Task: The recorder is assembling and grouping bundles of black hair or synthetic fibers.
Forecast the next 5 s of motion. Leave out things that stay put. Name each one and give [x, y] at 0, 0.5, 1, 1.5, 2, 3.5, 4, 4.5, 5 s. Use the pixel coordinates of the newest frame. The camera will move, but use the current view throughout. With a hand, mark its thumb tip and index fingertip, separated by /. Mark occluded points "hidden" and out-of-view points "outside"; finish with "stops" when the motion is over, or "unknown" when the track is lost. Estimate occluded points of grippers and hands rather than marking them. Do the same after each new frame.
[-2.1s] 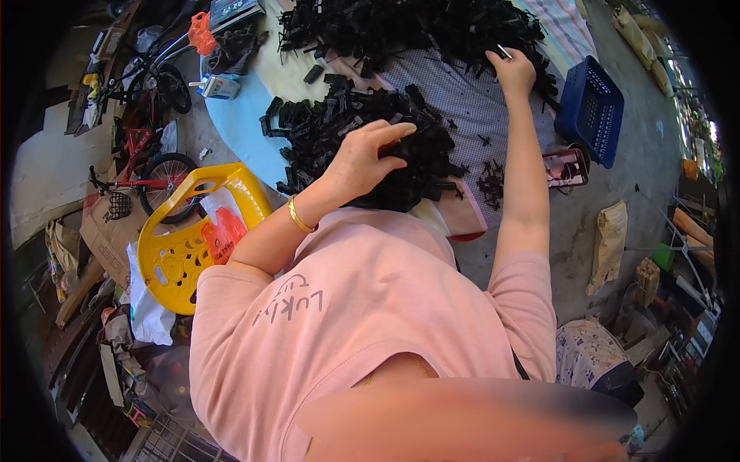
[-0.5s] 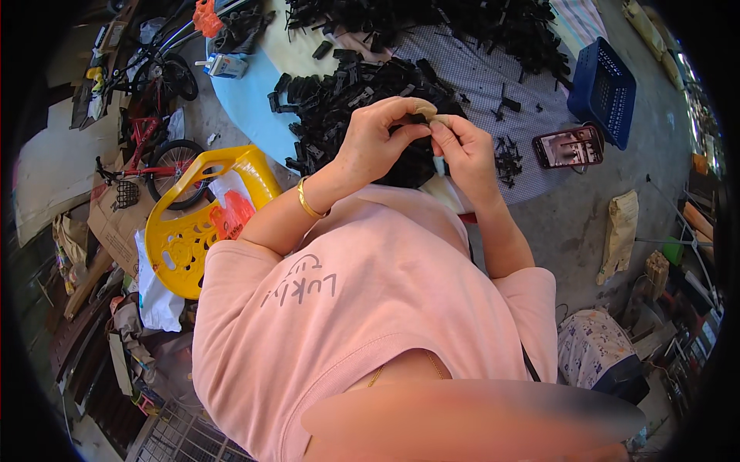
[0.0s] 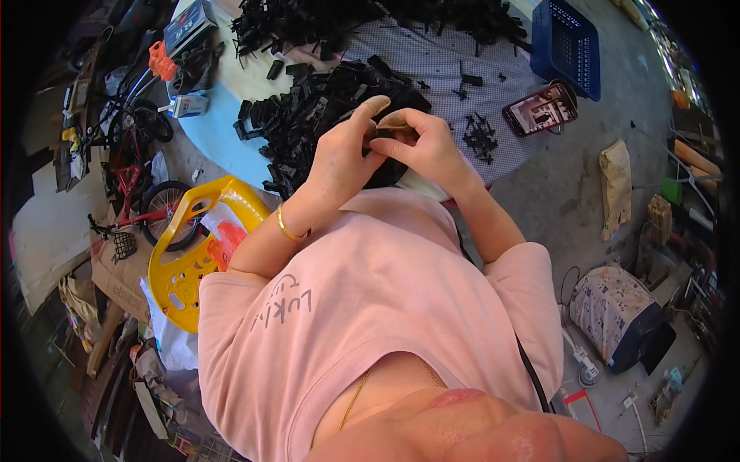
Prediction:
small trimming knife with light blue handle: [391, 128] [391, 154] [396, 172] hidden hidden [384, 145] [391, 163] [383, 182] [379, 189]
black plastic piece: [372, 134] [376, 166] [382, 137] [376, 149] hidden hidden hidden hidden hidden
black plastic piece: [472, 80] [472, 80] [472, 80] [472, 80] [464, 72] [359, 139] [367, 149] [364, 141] [362, 140]
left hand: [383, 144]/[379, 99] [371, 173]/[373, 154] [383, 153]/[386, 128] [368, 146]/[369, 128] [330, 125]/[329, 109] [369, 148]/[366, 132] [363, 130]/[384, 118] [375, 161]/[386, 127] [377, 153]/[379, 133]
right hand: [383, 143]/[383, 127] [382, 166]/[377, 154] [399, 148]/[394, 146] [402, 131]/[398, 130] [467, 80]/[466, 65] [379, 143]/[371, 147] [377, 166]/[388, 157] [389, 145]/[385, 139] [386, 145]/[375, 143]

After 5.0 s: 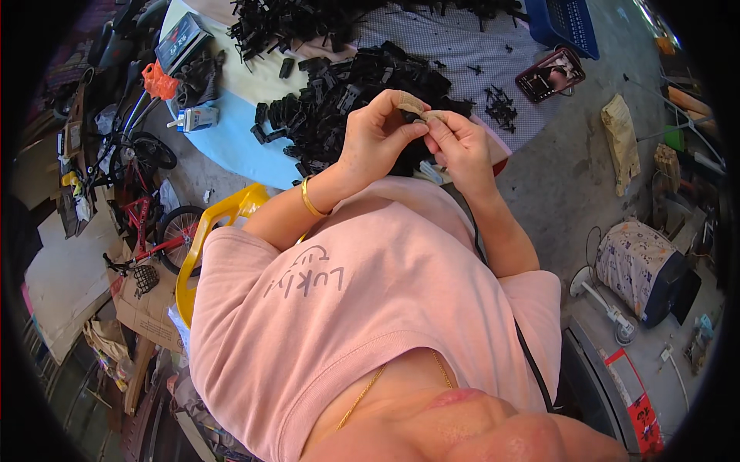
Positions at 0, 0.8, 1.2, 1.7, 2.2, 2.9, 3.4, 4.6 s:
small trimming knife with light blue handle: [430, 165] [457, 116] [449, 110] [467, 104] [448, 141] [449, 123] [421, 126] [422, 162]
black plastic piece: hidden [375, 51] [390, 37] [440, 102] [422, 103] [405, 101] [403, 122] [391, 127]
left hand: [423, 129]/[422, 109] [373, 56]/[383, 38] [390, 40]/[401, 20] [437, 116]/[441, 86] [423, 113]/[426, 94] [398, 89]/[415, 73] [401, 141]/[415, 104] [397, 132]/[402, 106]
right hand: [430, 121]/[418, 120] [457, 103]/[454, 94] [437, 116]/[446, 99] [450, 104]/[456, 97] [440, 109]/[433, 111] [435, 126]/[442, 114] [405, 135]/[410, 121] [413, 123]/[402, 123]

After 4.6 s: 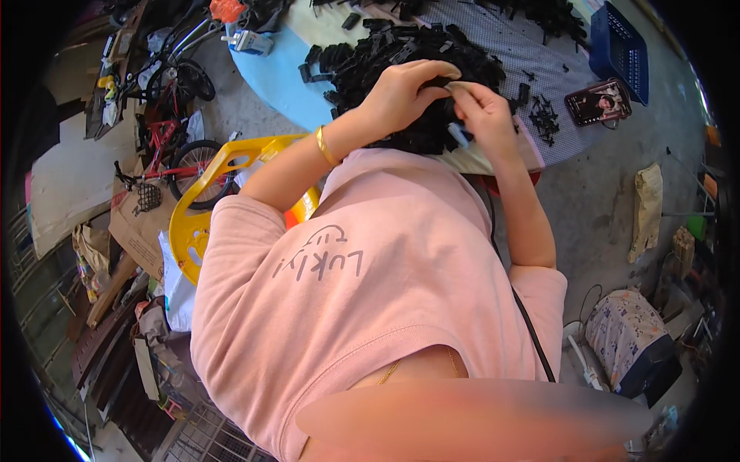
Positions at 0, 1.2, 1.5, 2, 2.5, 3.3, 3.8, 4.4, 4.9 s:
small trimming knife with light blue handle: [458, 129] [493, 130] [471, 97] [451, 60] [430, 30] [442, 56] [437, 39] [413, 57] [430, 54]
black plastic piece: hidden hidden hidden outside [406, 35] [413, 72] [402, 48] [401, 49] [395, 31]
left hand: [442, 91]/[453, 66] [347, 123]/[329, 90] [371, 4]/[364, 11] outside [404, 19]/[410, 23] [395, 85]/[398, 10] [400, 63]/[410, 42] [403, 61]/[400, 42] [395, 46]/[401, 30]
right hand: [459, 88]/[449, 87] [490, 107]/[486, 104] [474, 96]/[473, 90] [449, 61]/[452, 52] [436, 37]/[441, 30] [427, 63]/[432, 51] [441, 38]/[434, 33] [415, 53]/[411, 56] [417, 58]/[423, 54]

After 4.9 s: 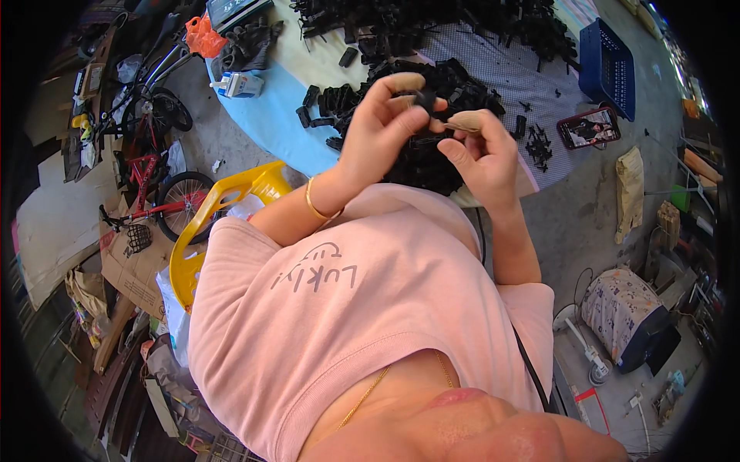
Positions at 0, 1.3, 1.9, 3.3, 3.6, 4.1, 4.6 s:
small trimming knife with light blue handle: [459, 128] [443, 162] [403, 126] [471, 122] [448, 128] [466, 126] [452, 123]
black plastic piece: [424, 102] [415, 130] [386, 125] hidden hidden hidden hidden
black plastic piece: hidden hidden hidden hidden [433, 67] [450, 89] [450, 85]
left hand: [426, 120]/[430, 100] [421, 133]/[423, 116] [396, 138]/[396, 110] [386, 42]/[396, 29] [442, 103]/[440, 72] [441, 150]/[452, 105] [442, 126]/[443, 101]
right hand: [447, 133]/[452, 128] [429, 126]/[422, 127] [407, 126]/[402, 128] [472, 122]/[473, 113] [438, 130]/[448, 115] [444, 131]/[462, 119] [460, 122]/[453, 118]

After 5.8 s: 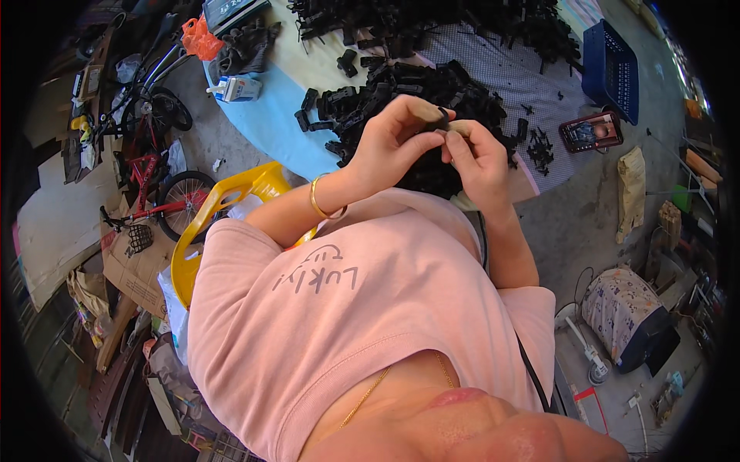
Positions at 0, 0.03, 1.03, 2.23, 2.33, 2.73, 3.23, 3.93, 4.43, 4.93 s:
small trimming knife with light blue handle: [444, 134] [452, 135] [442, 139] [460, 149] [464, 177] [452, 151] [448, 158] [462, 156] [486, 153] [472, 122]
black plastic piece: [441, 119] [433, 116] [423, 127] [296, 125] [266, 141] stops
black plastic piece: hidden hidden hidden hidden hidden hidden hidden hidden [385, 35] [437, 102]
left hand: [432, 132]/[435, 115] [427, 125]/[433, 110] [434, 146]/[437, 115] [339, 175]/[349, 146] [342, 193]/[356, 167] [348, 177]/[352, 142] [358, 191]/[349, 191] [358, 61]/[358, 52] [384, 36]/[390, 26] [440, 124]/[445, 95]
right hand: [444, 138]/[442, 136] [443, 142]/[446, 135] [451, 134]/[439, 131] [464, 144]/[457, 137] [461, 146]/[454, 140] [457, 149]/[451, 141] [455, 157]/[452, 148] [455, 158]/[459, 145] [476, 156]/[486, 140] [461, 127]/[464, 120]

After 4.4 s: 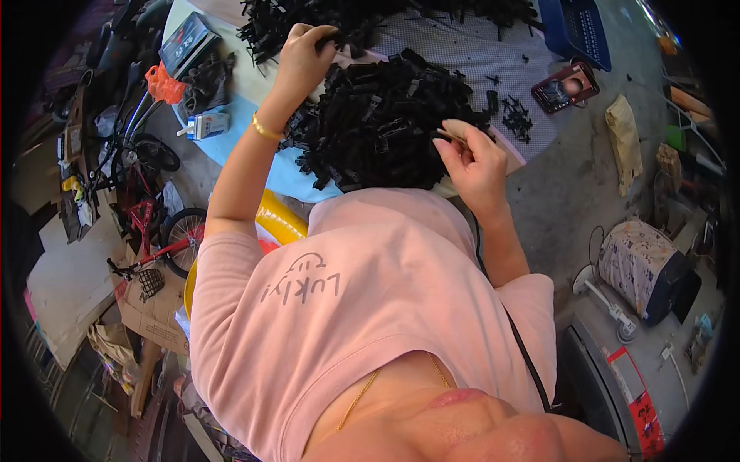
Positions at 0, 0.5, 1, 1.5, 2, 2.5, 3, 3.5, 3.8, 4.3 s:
small trimming knife with light blue handle: [450, 135] [424, 108] [411, 129] [425, 160] [409, 129] [409, 126] [466, 144] [443, 144] [429, 145] [422, 147]
black plastic piece: [328, 43] [386, 96] [391, 112] [395, 115] [395, 122] [395, 123] [436, 160] [418, 169] [414, 134] [405, 148]
left hand: [327, 44]/[331, 32] [392, 117]/[393, 87] [405, 134]/[389, 80] [398, 134]/[399, 88] [402, 140]/[406, 106] [404, 134]/[395, 98] [399, 179]/[406, 132] [416, 178]/[414, 168] [412, 148]/[407, 138] [410, 157]/[413, 135]
right hand: [440, 141]/[447, 122] [413, 115]/[415, 107] [416, 124]/[404, 116] [416, 126]/[402, 118] [416, 130]/[402, 127] [415, 126]/[406, 120] [443, 155]/[442, 135] [424, 176]/[418, 159] [436, 143]/[429, 135] [428, 149]/[425, 150]

